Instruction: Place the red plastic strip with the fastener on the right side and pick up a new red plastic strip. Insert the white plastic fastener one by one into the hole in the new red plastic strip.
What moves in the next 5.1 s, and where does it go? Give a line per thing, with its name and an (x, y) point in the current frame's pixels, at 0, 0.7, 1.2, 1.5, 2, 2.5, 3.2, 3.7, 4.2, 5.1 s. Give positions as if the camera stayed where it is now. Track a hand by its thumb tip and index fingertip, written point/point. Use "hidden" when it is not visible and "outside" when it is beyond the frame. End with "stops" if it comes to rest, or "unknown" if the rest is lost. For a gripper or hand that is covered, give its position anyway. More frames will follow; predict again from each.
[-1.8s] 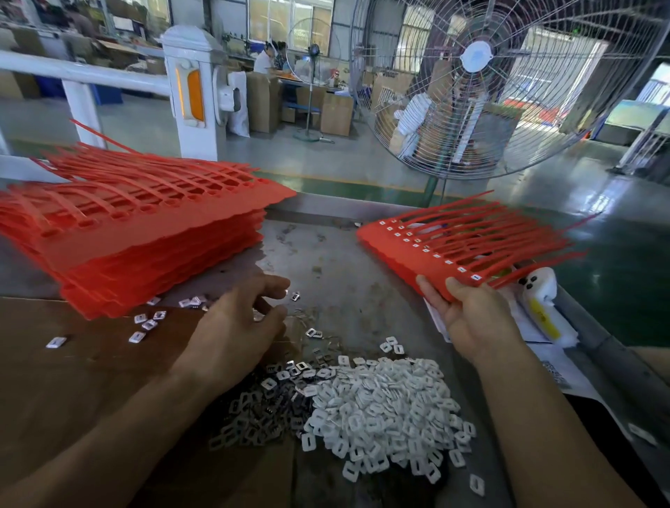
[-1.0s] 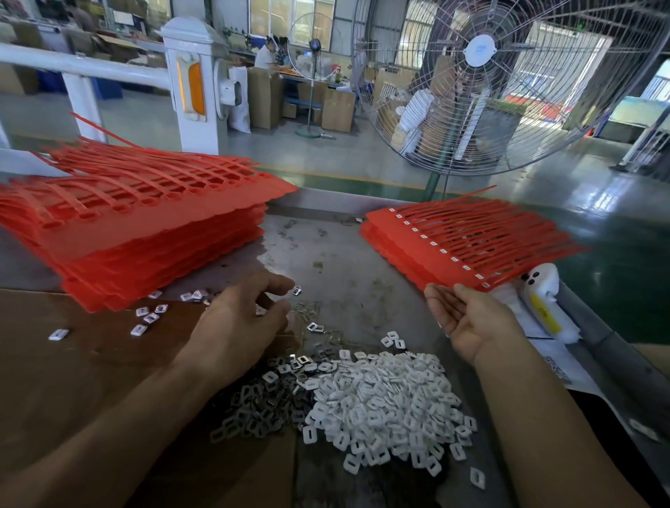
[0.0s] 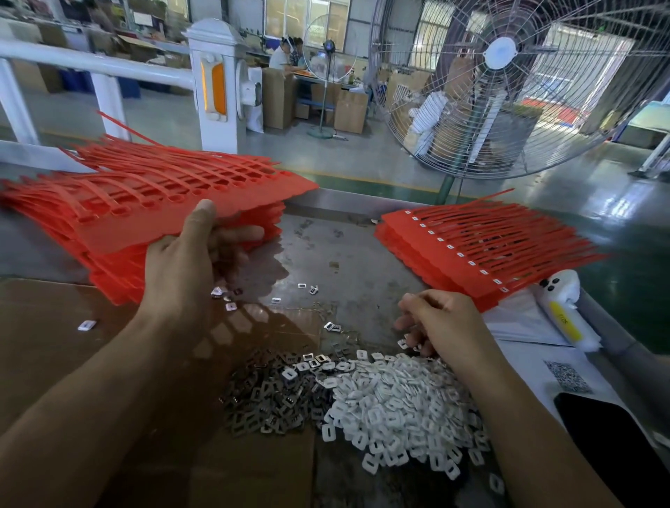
plain red plastic seal strip: (176, 194) (309, 206) (354, 222) (367, 221) (367, 238) (362, 272) (364, 296) (360, 299) (352, 301) (354, 301)
left hand: (206, 203)/(244, 227) (311, 254)/(332, 281) (307, 262)/(309, 269) (287, 256)/(296, 250) (286, 272)/(292, 236) (284, 288)/(289, 257) (280, 304)/(283, 292) stops
right hand: (406, 297)/(399, 308) (417, 254)/(372, 275) (435, 263)/(428, 256) (443, 264)/(437, 255) (443, 272)/(438, 264) (433, 292)/(427, 293) (429, 324)/(444, 330) (422, 301)/(432, 292) (246, 375)/(261, 348) (276, 350)/(272, 351)

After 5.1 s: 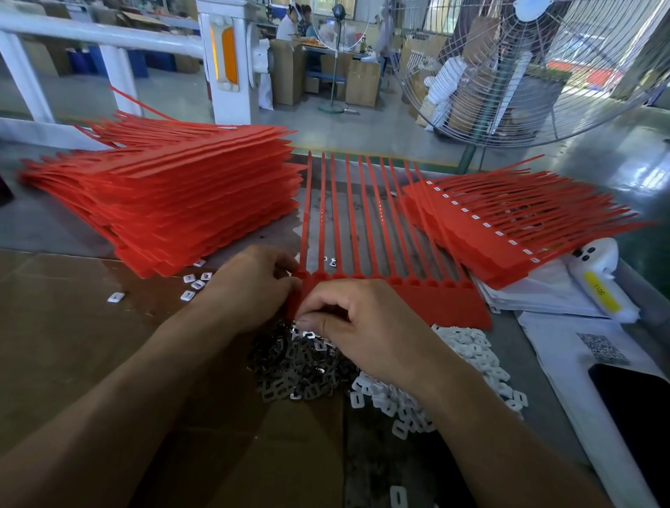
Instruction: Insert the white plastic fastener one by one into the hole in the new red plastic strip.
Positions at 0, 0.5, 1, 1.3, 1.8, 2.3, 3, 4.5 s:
small metal clip: hidden (302, 316) (319, 279) (351, 255) (342, 259) (347, 263) hidden hidden
left hand: (298, 277)/(301, 261) (299, 259)/(297, 251) (306, 250)/(314, 248) (328, 254)/(337, 252) (340, 255)/(343, 262) (343, 271)/(345, 262) (301, 270)/(300, 267) (290, 274)/(311, 271)
right hand: (301, 321)/(297, 322) (303, 311)/(302, 318) (326, 284)/(314, 278) (359, 258)/(347, 246) (349, 258)/(342, 256) (352, 259)/(339, 268) (339, 272)/(334, 282) (304, 326)/(305, 323)

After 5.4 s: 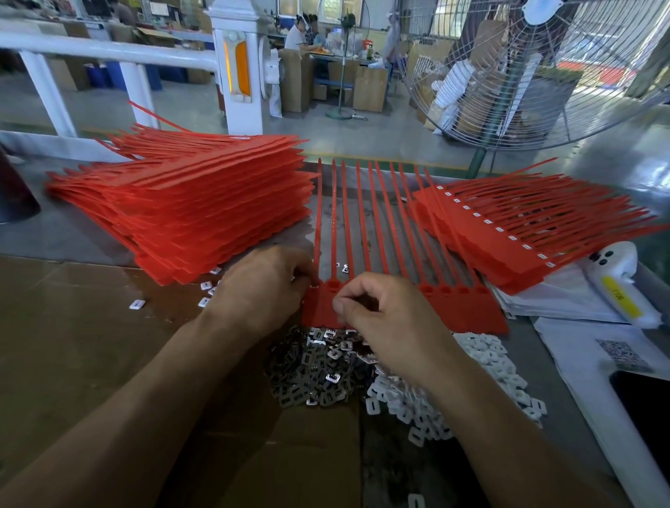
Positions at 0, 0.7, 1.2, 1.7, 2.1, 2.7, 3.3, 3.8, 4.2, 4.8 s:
small metal clip: (337, 311) (357, 266) (359, 268) (361, 270) hidden hidden hidden hidden hidden hidden
left hand: (306, 275)/(318, 274) (351, 276)/(364, 261) (354, 274)/(365, 263) (358, 276)/(363, 265) (335, 265)/(341, 259) (333, 275)/(337, 269) (332, 280)/(339, 275) (321, 281)/(341, 273) (308, 283)/(340, 274) (299, 267)/(327, 260)
right hand: (337, 298)/(335, 309) (363, 263)/(355, 269) (368, 263)/(355, 271) (369, 265)/(357, 272) (369, 263)/(360, 270) (362, 274)/(355, 286) (362, 287)/(339, 275) (351, 290)/(330, 276) (342, 294)/(330, 269) (347, 289)/(331, 270)

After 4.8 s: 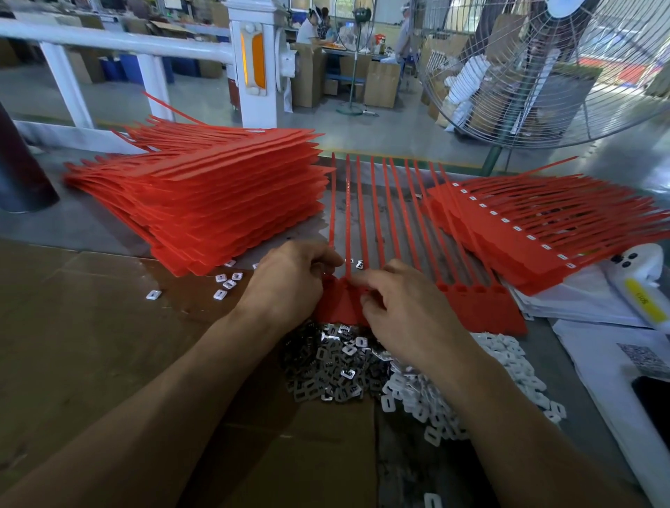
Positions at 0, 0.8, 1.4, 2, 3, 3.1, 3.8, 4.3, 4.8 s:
small metal clip: hidden hidden hidden hidden hidden hidden (348, 326) (374, 284) (371, 283)
left hand: (313, 262)/(341, 256) (324, 274)/(353, 271) (310, 271)/(338, 269) (308, 270)/(336, 269) (312, 270)/(337, 269) (313, 269)/(336, 269) (320, 271)/(339, 269) (364, 284)/(375, 273) (367, 284)/(367, 286)
right hand: (361, 285)/(345, 266) (354, 289)/(344, 268) (359, 291)/(336, 271) (363, 287)/(349, 267) (329, 340)/(327, 329) (324, 342)/(323, 333) (342, 310)/(344, 325) (377, 268)/(366, 277) (373, 277)/(362, 291)

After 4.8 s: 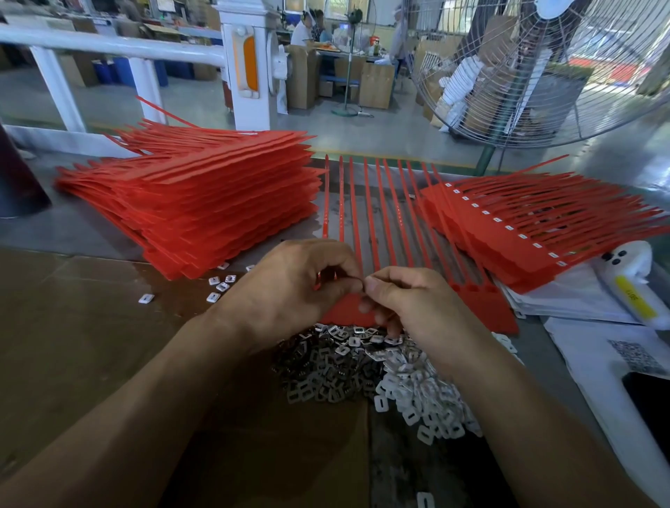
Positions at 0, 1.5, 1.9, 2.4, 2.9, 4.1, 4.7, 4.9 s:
left hand: (360, 284)/(359, 286) (333, 282)/(338, 266) stops
right hand: (365, 277)/(355, 291) (363, 277)/(362, 271) (362, 279)/(359, 272) (370, 277)/(353, 271) (371, 277)/(356, 271) (321, 333)/(324, 327) (327, 317)/(327, 317) (324, 320)/(322, 318)

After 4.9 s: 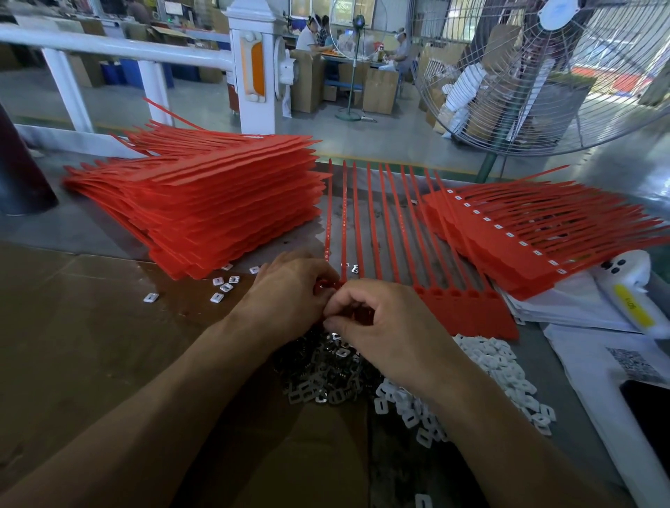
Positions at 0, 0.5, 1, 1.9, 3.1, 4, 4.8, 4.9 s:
left hand: (334, 286)/(342, 274) (340, 272)/(343, 263) (361, 266)/(363, 282) (357, 259)/(358, 280) (341, 287)/(339, 270) stops
right hand: (326, 322)/(324, 320) (360, 283)/(361, 277) (363, 276)/(363, 267) (363, 273)/(363, 264) (381, 286)/(376, 280) (378, 287)/(372, 279) (344, 330)/(338, 324) (341, 332)/(338, 326)

